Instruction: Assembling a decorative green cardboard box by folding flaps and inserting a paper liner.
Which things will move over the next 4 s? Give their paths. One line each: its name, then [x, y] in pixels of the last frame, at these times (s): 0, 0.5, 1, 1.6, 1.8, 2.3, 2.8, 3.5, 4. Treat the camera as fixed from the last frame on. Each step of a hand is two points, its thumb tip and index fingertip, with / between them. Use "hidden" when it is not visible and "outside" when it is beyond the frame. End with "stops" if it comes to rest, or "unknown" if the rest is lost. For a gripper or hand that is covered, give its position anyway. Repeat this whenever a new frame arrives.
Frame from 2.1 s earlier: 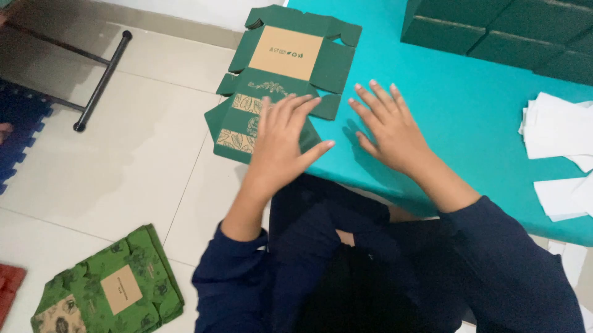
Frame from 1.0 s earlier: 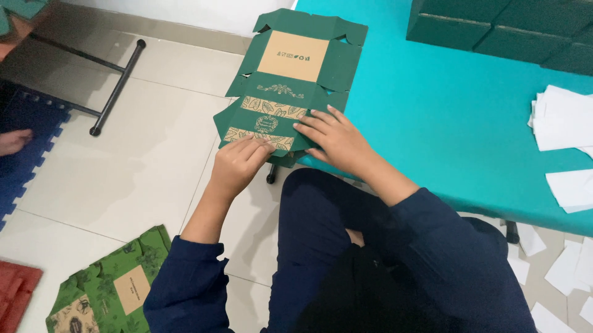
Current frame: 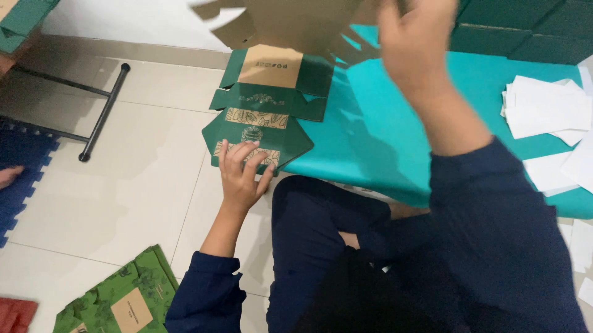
green and tan cardboard box blank: [296, 20] [446, 125] [447, 123] [443, 117] [440, 114] [442, 113] [442, 113] [436, 140] [434, 129]
left hand: [275, 164]/[268, 152] [394, 234]/[403, 195] [417, 201]/[424, 175] [393, 155]/[391, 128] [411, 179]/[417, 158] [405, 206]/[407, 159] [394, 200]/[401, 156] [392, 209]/[405, 182] [366, 128]/[363, 128]
right hand: [352, 31]/[353, 17] [509, 37]/[510, 44] [454, 121]/[456, 103] [458, 167]/[466, 144] [448, 168]/[442, 155] [420, 186]/[428, 160] [427, 182]/[443, 157] [436, 216]/[429, 189] [468, 150]/[465, 136]

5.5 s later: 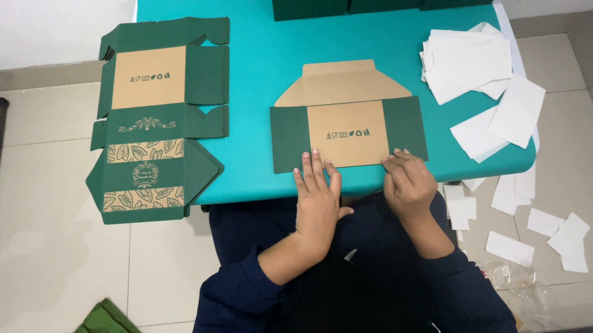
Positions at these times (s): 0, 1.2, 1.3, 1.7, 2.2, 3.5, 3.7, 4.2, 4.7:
green and tan cardboard box blank: [347, 122] [355, 124] [354, 125] [368, 116] [336, 94] [336, 99] [336, 96] [335, 96] [460, 20]
left hand: [349, 214]/[328, 163] [306, 174]/[283, 145] [312, 183]/[287, 141] [297, 140]/[272, 107] [303, 129]/[263, 92] [340, 201]/[327, 156] [339, 202]/[327, 157] [340, 208]/[327, 157] [342, 214]/[334, 161]
right hand: [396, 161]/[382, 162] [383, 162]/[419, 127] [384, 163]/[420, 129] [407, 159]/[425, 140] [338, 159]/[343, 140] [351, 157]/[350, 147] [368, 156]/[368, 148] [407, 76]/[421, 60] [535, 14]/outside

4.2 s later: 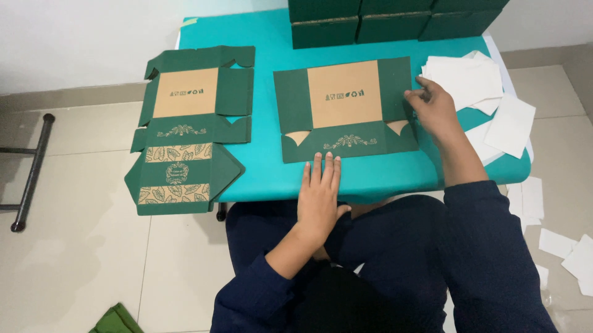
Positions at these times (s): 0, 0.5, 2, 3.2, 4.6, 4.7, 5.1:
green and tan cardboard box blank: [346, 109] [444, 43] [360, 107] stops
left hand: [350, 210]/[337, 161] [351, 215]/[344, 164] [291, 146]/[288, 142] [294, 161]/[303, 142] [297, 165]/[305, 145] stops
right hand: [407, 93]/[419, 81] [500, 37]/[509, 23] [314, 155]/[306, 143] [315, 179]/[314, 151] [353, 149]/[347, 137] [360, 150]/[356, 138] [360, 161]/[354, 144]

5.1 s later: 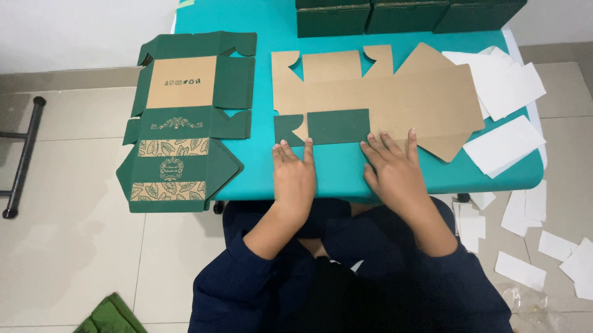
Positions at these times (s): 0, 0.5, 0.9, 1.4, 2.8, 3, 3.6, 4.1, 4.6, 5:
green and tan cardboard box blank: [372, 104] [373, 105] [365, 113] [361, 110] [361, 109] [361, 110] [363, 110] [372, 118] [393, 141] [403, 131]
left hand: [298, 166]/[308, 144] [300, 173]/[301, 150] [358, 188]/[357, 153] [373, 187]/[360, 151] [381, 209]/[392, 145] [378, 210]/[399, 148] [378, 206]/[401, 148] [377, 216]/[384, 156] [373, 178]/[355, 158] [367, 159]/[358, 147]
right hand: [366, 164]/[361, 145] [402, 158]/[391, 146] [386, 165]/[379, 153] [382, 145]/[389, 128] [421, 144]/[440, 129] [415, 148]/[423, 138] [440, 150]/[439, 147] [478, 152]/[466, 143] [410, 238]/[405, 230] [376, 216]/[384, 209]

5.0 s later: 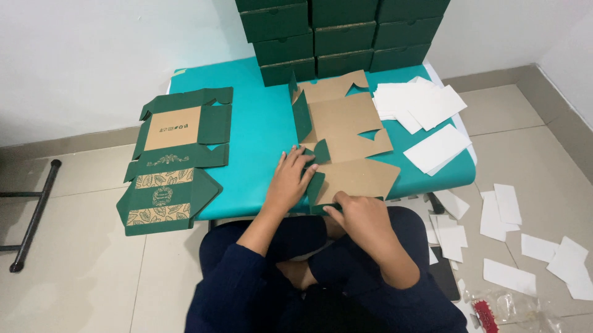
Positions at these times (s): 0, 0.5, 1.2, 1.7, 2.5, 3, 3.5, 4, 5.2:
green and tan cardboard box blank: [343, 141] [346, 139] [349, 132] [345, 131] [340, 124] [335, 122] [306, 137] [304, 140] [339, 128]
left hand: [319, 166]/[314, 160] [327, 176]/[320, 161] [328, 173]/[322, 158] [327, 166]/[319, 152] [322, 194]/[325, 192] [309, 195]/[315, 190] [241, 193]/[249, 186] [240, 196]/[250, 190] [262, 159]/[257, 146]
right hand: [331, 211]/[338, 206] [325, 208]/[336, 207] [327, 210]/[334, 206] [323, 213]/[333, 203] [341, 198]/[335, 192] [355, 194]/[345, 184] [346, 168]/[330, 144] [348, 130]/[352, 119] [374, 154]/[378, 142]

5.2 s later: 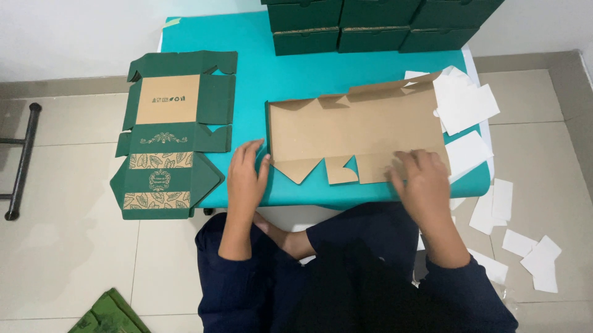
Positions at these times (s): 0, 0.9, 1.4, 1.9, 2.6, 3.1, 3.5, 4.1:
green and tan cardboard box blank: [357, 132] [358, 131] [359, 131] [358, 132] [355, 129] [357, 126] [350, 132] [345, 133]
left hand: [268, 157]/[263, 141] [277, 166]/[276, 160] [291, 173]/[277, 159] [302, 176]/[290, 152] [306, 178]/[300, 156] [344, 184]/[332, 157] [337, 187]/[325, 158] [365, 191]/[348, 158]
right hand: [390, 167]/[397, 153] [296, 156]/[293, 146] [306, 178]/[309, 159] [315, 191]/[306, 165] [335, 150]/[336, 141] [345, 181]/[342, 148] [376, 183]/[372, 168] [357, 160]/[354, 151]

